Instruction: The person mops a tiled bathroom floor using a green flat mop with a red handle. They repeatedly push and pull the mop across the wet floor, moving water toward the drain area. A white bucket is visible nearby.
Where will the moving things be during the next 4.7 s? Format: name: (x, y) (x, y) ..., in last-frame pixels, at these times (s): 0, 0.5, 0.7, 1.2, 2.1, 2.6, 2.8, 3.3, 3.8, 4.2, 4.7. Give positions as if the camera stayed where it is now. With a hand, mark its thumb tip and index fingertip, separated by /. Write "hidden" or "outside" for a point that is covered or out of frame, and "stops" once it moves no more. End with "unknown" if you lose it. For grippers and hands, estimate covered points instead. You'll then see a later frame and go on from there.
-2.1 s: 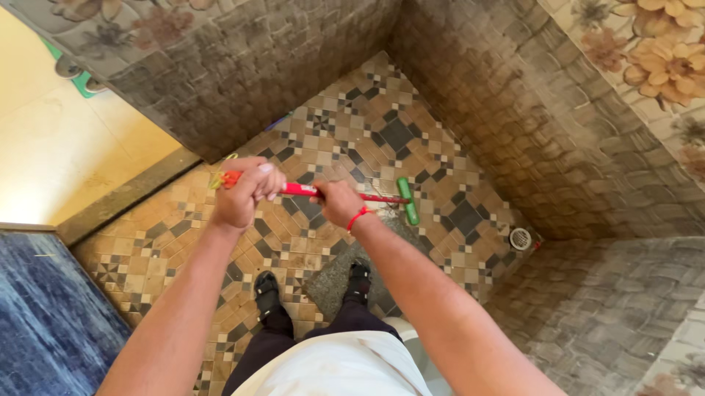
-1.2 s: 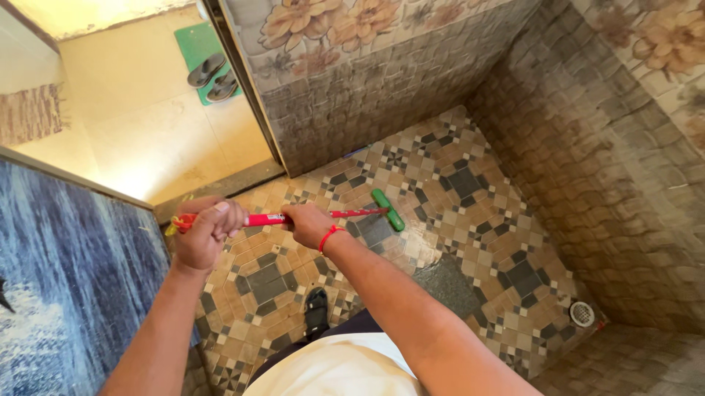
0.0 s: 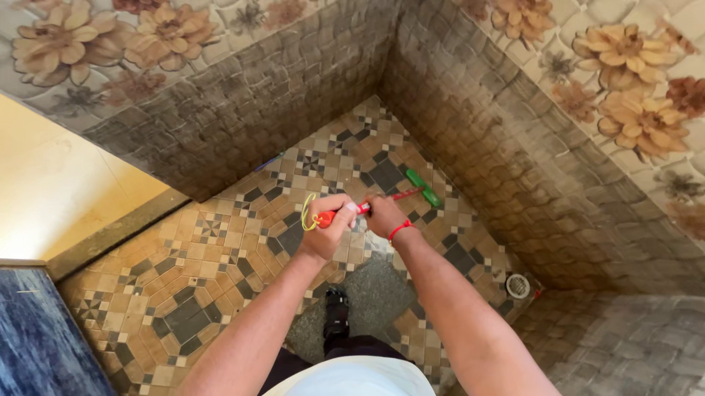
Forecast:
green flat mop with red handle: (397, 197) (403, 194) (384, 202) (270, 255) (197, 301) (285, 225) (310, 187) (364, 140) (343, 156) (275, 183) (226, 215)
left hand: (351, 209)/(351, 223) (350, 214)/(356, 226) (327, 223)/(332, 238) (170, 314)/(186, 325) (86, 390)/outside (221, 276)/(225, 287) (261, 226)/(266, 237) (354, 157)/(344, 168) (311, 173)/(312, 183) (213, 204)/(210, 221) (108, 255)/(112, 272)
right hand: (364, 212)/(362, 206) (359, 215)/(360, 206) (342, 222)/(345, 213) (248, 273)/(247, 265) (190, 308)/(199, 302) (260, 254)/(269, 247) (285, 223)/(292, 218) (339, 180)/(342, 172) (310, 191)/(316, 186) (238, 213)/(241, 205) (180, 246)/(186, 238)

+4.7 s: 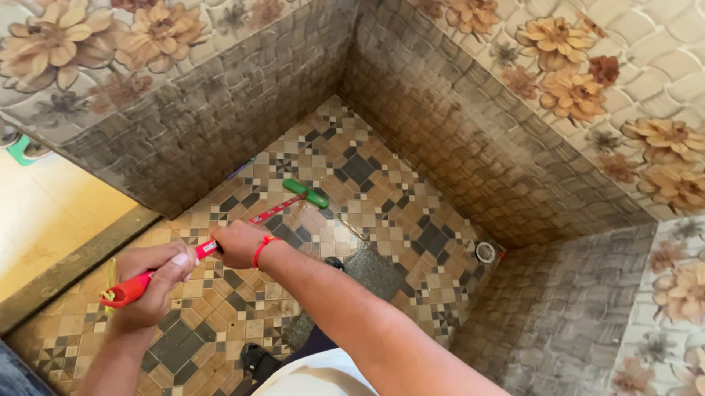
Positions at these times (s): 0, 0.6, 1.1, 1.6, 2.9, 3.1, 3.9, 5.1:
green flat mop with red handle: (264, 216) (299, 174) (346, 113) (359, 95) (272, 241) (286, 227) (363, 119) (314, 181)
left hand: (181, 260)/(183, 277) (260, 200)/(265, 211) (337, 127)/(338, 135) (352, 102)/(350, 114) (225, 310)/(221, 324) (252, 285)/(250, 297) (362, 138)/(358, 150) (272, 209)/(275, 218)
right hand: (213, 254)/(216, 247) (273, 212)/(272, 209) (325, 156)/(326, 150) (339, 136)/(340, 130) (243, 285)/(251, 278) (258, 270)/(269, 265) (338, 164)/(341, 160) (282, 218)/(291, 212)

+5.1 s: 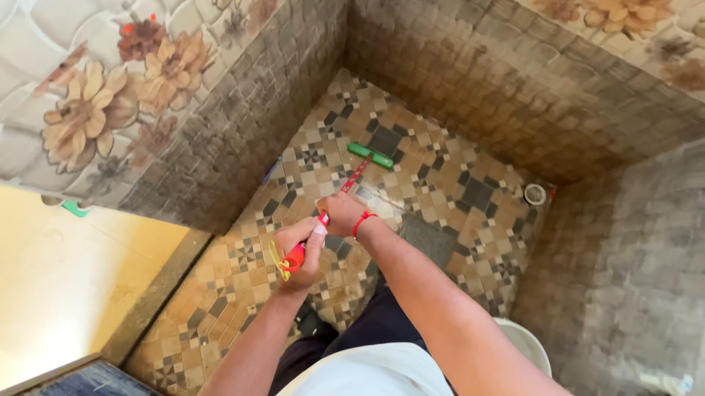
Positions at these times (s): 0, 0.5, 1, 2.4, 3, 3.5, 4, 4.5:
green flat mop with red handle: (347, 186) (355, 262) (349, 333) outside outside outside outside outside
left hand: (320, 232)/(324, 239) (338, 334)/(337, 341) outside outside outside outside outside outside
right hand: (321, 227)/(328, 218) (332, 284)/(337, 278) (323, 338)/(323, 330) outside outside outside outside outside

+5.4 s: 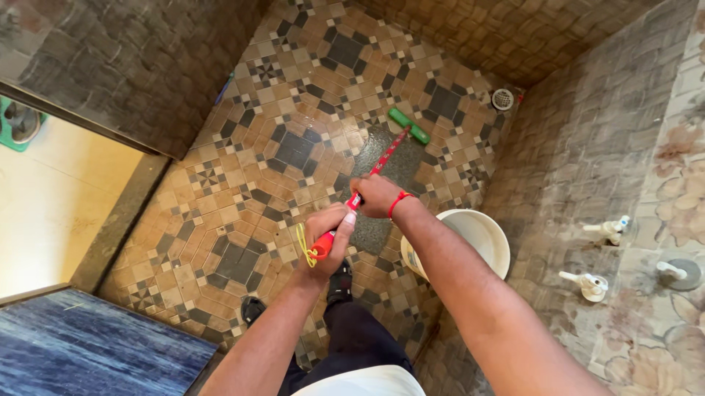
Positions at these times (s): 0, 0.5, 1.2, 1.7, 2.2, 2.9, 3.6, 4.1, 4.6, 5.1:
green flat mop with red handle: (377, 169) (356, 222) (279, 316) (291, 305) (345, 274) (404, 197) (329, 262) (315, 261) (309, 266) (316, 260)
left hand: (351, 216)/(350, 225) (317, 282)/(316, 286) outside outside (293, 363)/(286, 358) (390, 257)/(385, 255) (274, 362)/(269, 352) (252, 350)/(243, 341) (240, 354)/(240, 345) (255, 350)/(249, 346)
right hand: (356, 203)/(356, 192) (332, 243)/(334, 234) (269, 319)/(269, 306) (270, 311)/(275, 298) (306, 291)/(310, 278) (358, 227)/(360, 219) (287, 279)/(290, 268) (283, 268)/(283, 254) (281, 275)/(278, 266) (291, 273)/(286, 266)

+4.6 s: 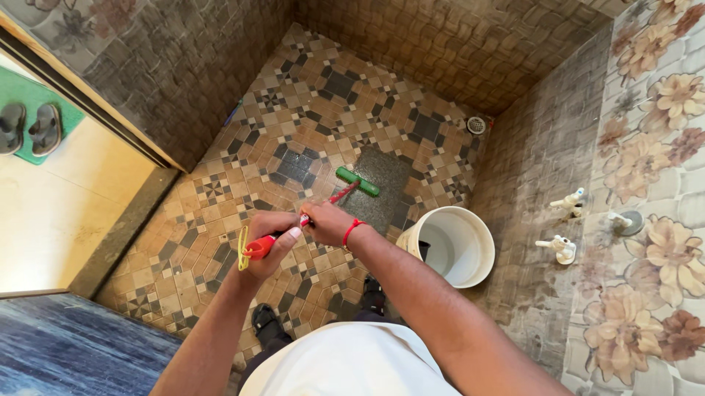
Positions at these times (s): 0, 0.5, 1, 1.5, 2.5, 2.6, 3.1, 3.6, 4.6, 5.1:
green flat mop with red handle: (335, 199) (340, 196) (384, 176) (402, 159) (320, 189) (319, 194) (335, 233) (361, 248) (349, 249) (364, 291)
left hand: (296, 234)/(292, 236) (306, 234)/(298, 239) (379, 213)/(371, 214) (411, 183)/(399, 189) (314, 237)/(301, 241) (310, 248)/(297, 252) (335, 303)/(321, 307) (392, 326)/(375, 331) (373, 329)/(354, 333) (390, 392)/(372, 395)
right hand: (305, 226)/(303, 218) (314, 224)/(309, 218) (358, 208)/(356, 203) (376, 196)/(373, 187) (306, 222)/(315, 218) (299, 228)/(310, 224) (310, 266)/(320, 259) (339, 279)/(347, 271) (323, 278)/(323, 268) (324, 321)/(322, 306)

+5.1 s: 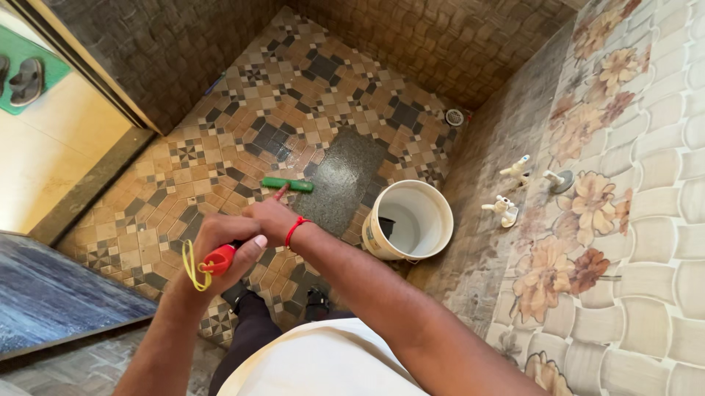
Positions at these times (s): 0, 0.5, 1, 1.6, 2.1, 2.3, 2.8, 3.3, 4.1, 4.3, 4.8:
green flat mop with red handle: (279, 195) (255, 225) (254, 217) (265, 212) (263, 187) (262, 182) (237, 150) (230, 118) (303, 13) (309, 8) (300, 5)
left hand: (261, 242)/(248, 249) (205, 276)/(186, 284) (246, 286)/(225, 288) (266, 279)/(250, 281) (281, 241)/(260, 240) (281, 234)/(264, 233) (234, 187)/(219, 185) (220, 163)/(208, 157) (294, 0)/(285, 6) (303, 7)/(294, 9) outside/(277, 5)
right hand: (252, 238)/(253, 225) (216, 262)/(219, 253) (236, 262)/(234, 252) (256, 245)/(261, 243) (260, 229)/(255, 216) (261, 220)/(264, 215) (242, 187)/(248, 183) (234, 157)/(238, 156) (287, 56)/(290, 57) (292, 48)/(293, 49) (276, 48)/(281, 46)

